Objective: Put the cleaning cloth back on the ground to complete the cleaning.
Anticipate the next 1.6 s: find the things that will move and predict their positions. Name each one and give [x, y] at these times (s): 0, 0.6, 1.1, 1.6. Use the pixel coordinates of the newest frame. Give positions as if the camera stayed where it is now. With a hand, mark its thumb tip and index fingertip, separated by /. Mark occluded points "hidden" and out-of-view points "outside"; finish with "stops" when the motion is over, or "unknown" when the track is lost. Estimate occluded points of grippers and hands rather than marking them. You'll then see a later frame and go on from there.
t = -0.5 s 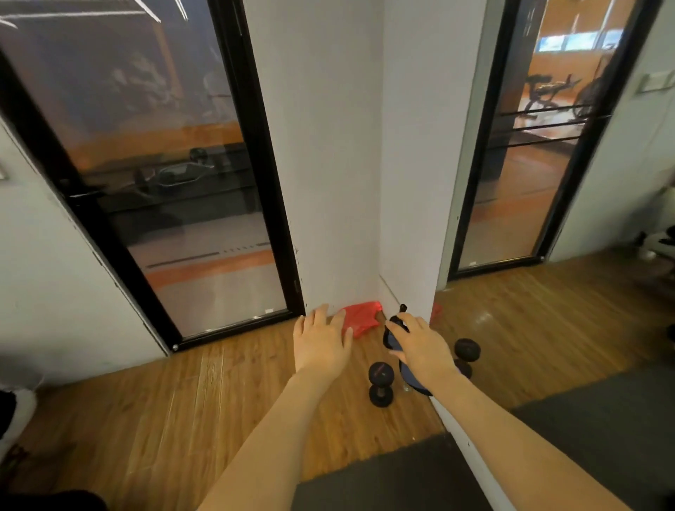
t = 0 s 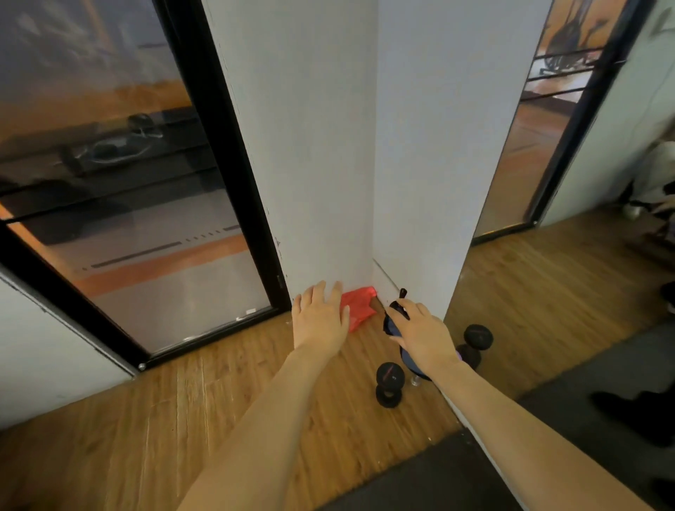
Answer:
dark blue and purple cleaning cloth: [406, 339] [387, 346] [391, 373] [387, 374]
left hand: [346, 301]/[337, 275] [352, 316]/[346, 298] [367, 355]/[363, 342] [365, 367]/[360, 354]
right hand: [408, 368]/[397, 328] [386, 362]/[382, 337] [386, 380]/[388, 363] [383, 366]/[386, 354]

